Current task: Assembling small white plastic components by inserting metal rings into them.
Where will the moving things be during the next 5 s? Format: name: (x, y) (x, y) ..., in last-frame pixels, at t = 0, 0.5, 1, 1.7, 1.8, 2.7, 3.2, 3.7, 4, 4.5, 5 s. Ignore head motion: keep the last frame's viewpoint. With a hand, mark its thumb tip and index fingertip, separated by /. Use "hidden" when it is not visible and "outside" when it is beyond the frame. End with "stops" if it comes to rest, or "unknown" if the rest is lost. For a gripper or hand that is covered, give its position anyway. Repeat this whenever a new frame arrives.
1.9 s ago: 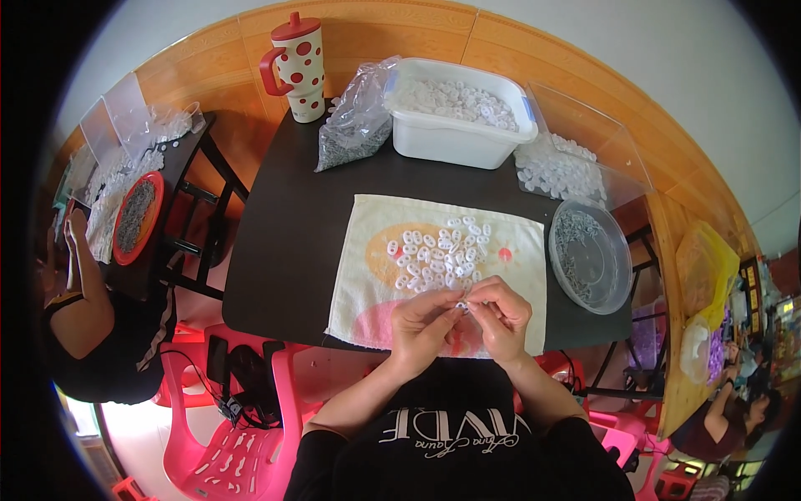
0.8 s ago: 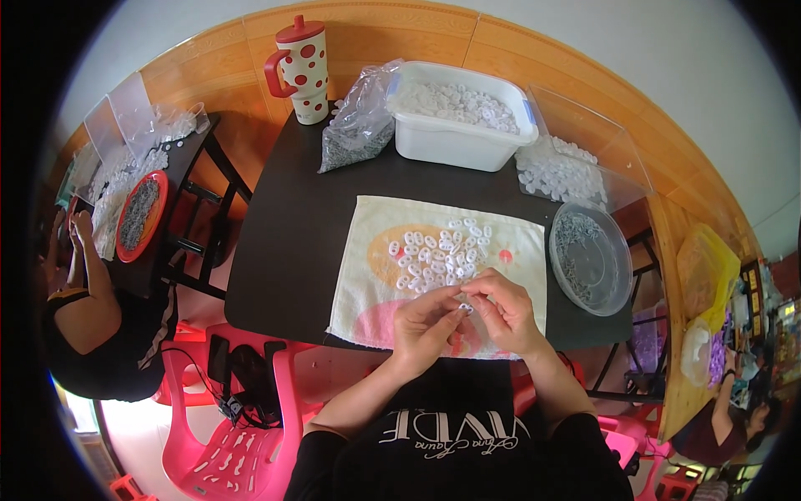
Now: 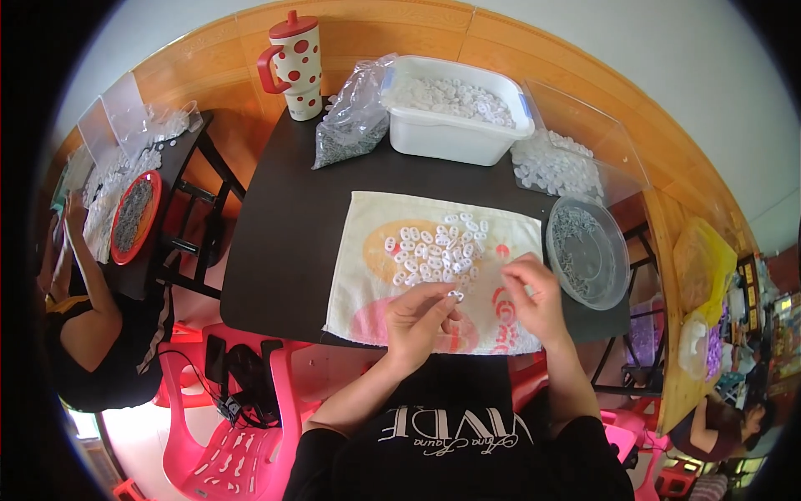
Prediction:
left hand: (449, 303)/(452, 286) (449, 303)/(452, 290) (452, 306)/(455, 290) (458, 315)/(463, 282) (457, 315)/(461, 284) (458, 313)/(466, 296) (446, 322)/(457, 312) (437, 325)/(451, 318) (440, 330)/(449, 324) (448, 325)/(454, 315) (457, 325)/(462, 318)
right hand: (506, 278)/(504, 272) (478, 296)/(477, 288) (483, 279)/(480, 272) (473, 295)/(471, 289) (473, 296)/(470, 290) (477, 305)/(471, 300) (470, 332)/(470, 323) (464, 340)/(464, 330) (460, 345)/(463, 336) (474, 328)/(477, 324) (550, 210)/(548, 209)

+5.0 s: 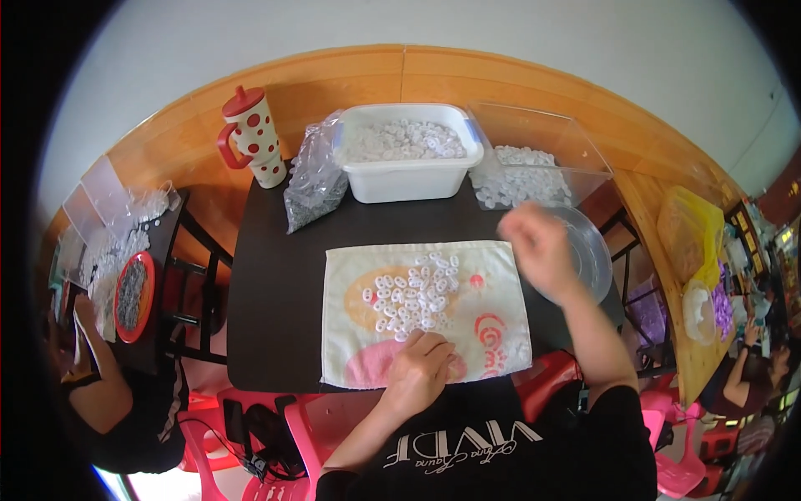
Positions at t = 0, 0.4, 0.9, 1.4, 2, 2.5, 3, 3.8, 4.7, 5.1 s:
small white plastic base piece: hidden hidden (461, 276) hidden hidden hidden hidden hidden (454, 322) (459, 323)
left hand: (448, 355)/(451, 348) (452, 358)/(461, 349) (450, 353)/(453, 337) (448, 347)/(450, 340) (457, 350)/(465, 334) (457, 347)/(465, 332) (458, 356)/(466, 340) (438, 316)/(443, 307) (452, 325)/(455, 321) (452, 327)/(458, 322)
right hand: (513, 228)/(511, 229) (475, 273)/(464, 261) (473, 282)/(468, 277) (551, 279)/(550, 277) (566, 287)/(561, 282) (553, 286)/(551, 282) (483, 321)/(483, 321) (487, 320)/(483, 323) (469, 314)/(470, 314) (470, 318)/(469, 317)

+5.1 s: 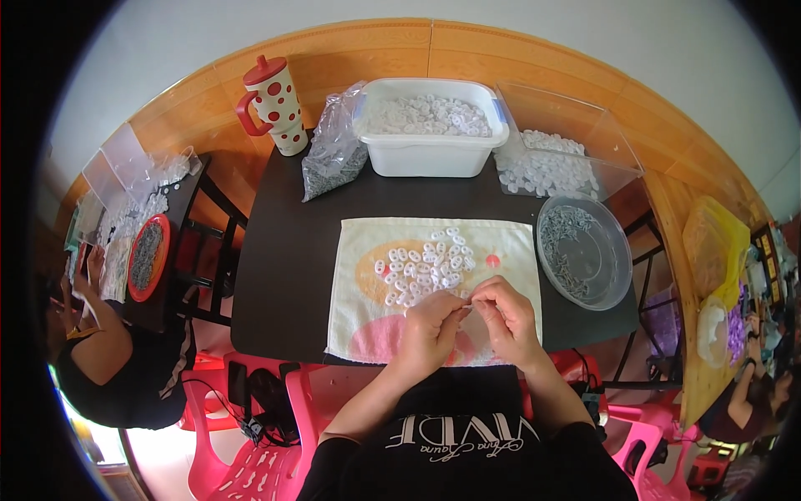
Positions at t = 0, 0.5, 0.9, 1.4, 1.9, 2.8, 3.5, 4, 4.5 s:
small white plastic base piece: (467, 307) (469, 309) (471, 307) (471, 306) (455, 300) (448, 312) (472, 323) stops
white oval plastic cap: hidden hidden hidden hidden hidden hidden (492, 307) (473, 310) (470, 315)
left hand: (459, 310)/(465, 306) (459, 317)/(466, 311) (461, 318)/(466, 312) (463, 319)/(467, 313) (448, 310)/(452, 306) (439, 316)/(444, 295) (463, 328)/(468, 302) stops
right hand: (478, 302)/(477, 302) (480, 310)/(478, 307) (483, 309)/(479, 301) (476, 307)/(468, 296) (494, 293)/(496, 284) (487, 333)/(476, 327) (495, 307)/(496, 304) (478, 308)/(479, 308) (477, 313)/(476, 311)

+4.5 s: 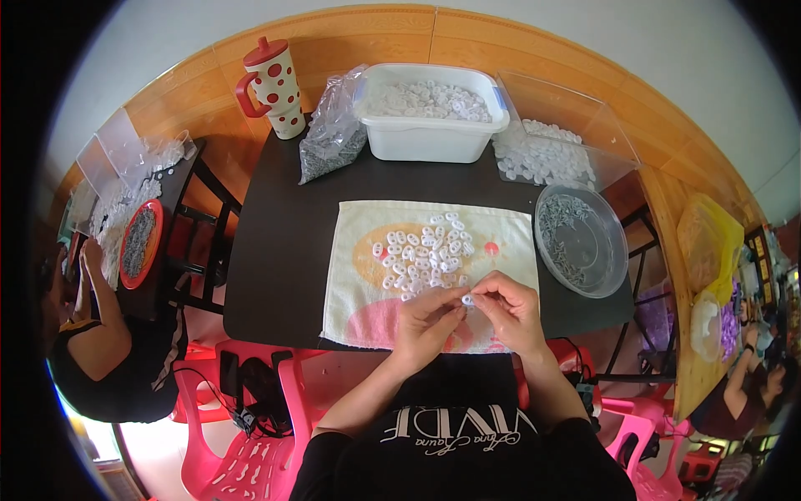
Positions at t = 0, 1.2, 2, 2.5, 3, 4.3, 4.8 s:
left hand: (462, 315)/(467, 289) (454, 316)/(460, 304) (445, 315)/(454, 312) (442, 331)/(453, 320) (445, 334)/(453, 320) outside unknown
right hand: (476, 298)/(475, 296) (471, 318)/(470, 306) (466, 325)/(468, 318) (466, 337)/(467, 330) (465, 340)/(467, 332) (523, 177)/(522, 171) (445, 242)/(434, 237)

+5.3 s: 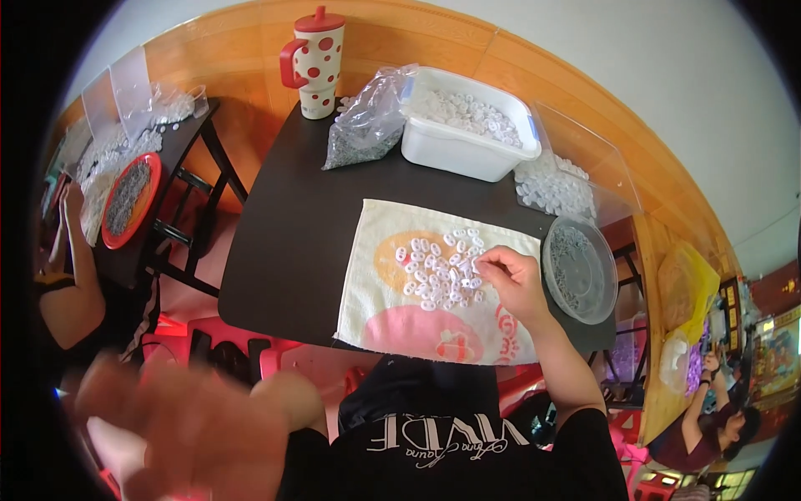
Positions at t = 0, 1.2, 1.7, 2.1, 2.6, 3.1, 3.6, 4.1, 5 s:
small white plastic base piece: (476, 263) hidden (477, 327) (476, 328) (476, 325) (476, 326) (483, 322) stops
right hand: (478, 268)/(475, 266) (565, 287)/(567, 282) (567, 283)/(564, 274) (570, 281)/(567, 274) (574, 277)/(573, 272) (574, 276)/(568, 269) (489, 315)/(491, 309) stops

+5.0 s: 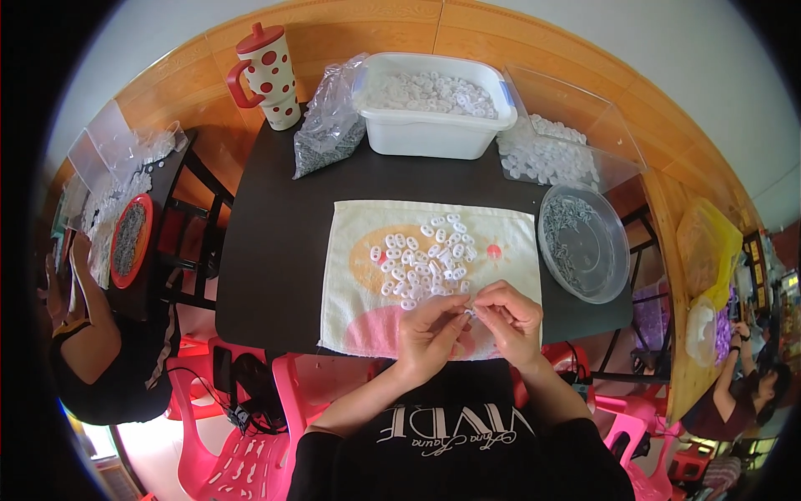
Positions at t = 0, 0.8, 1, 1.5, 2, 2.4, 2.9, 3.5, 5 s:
white oval plastic cap: hidden hidden hidden hidden (479, 270) (483, 280) (470, 304) (468, 307) hidden
left hand: (462, 320)/(465, 299) (464, 323)/(466, 295) (464, 323)/(465, 293) (461, 325)/(469, 310) (461, 325)/(469, 307) (463, 323)/(466, 296) (462, 322)/(467, 294) (461, 317)/(466, 297) (440, 340)/(451, 325)
right hand: (479, 310)/(477, 304) (474, 306)/(463, 296) (477, 308)/(470, 297) (495, 267)/(489, 258) (493, 271)/(489, 260) (487, 286)/(482, 279) (479, 303)/(475, 299) (481, 310)/(474, 303) (467, 347)/(473, 341)

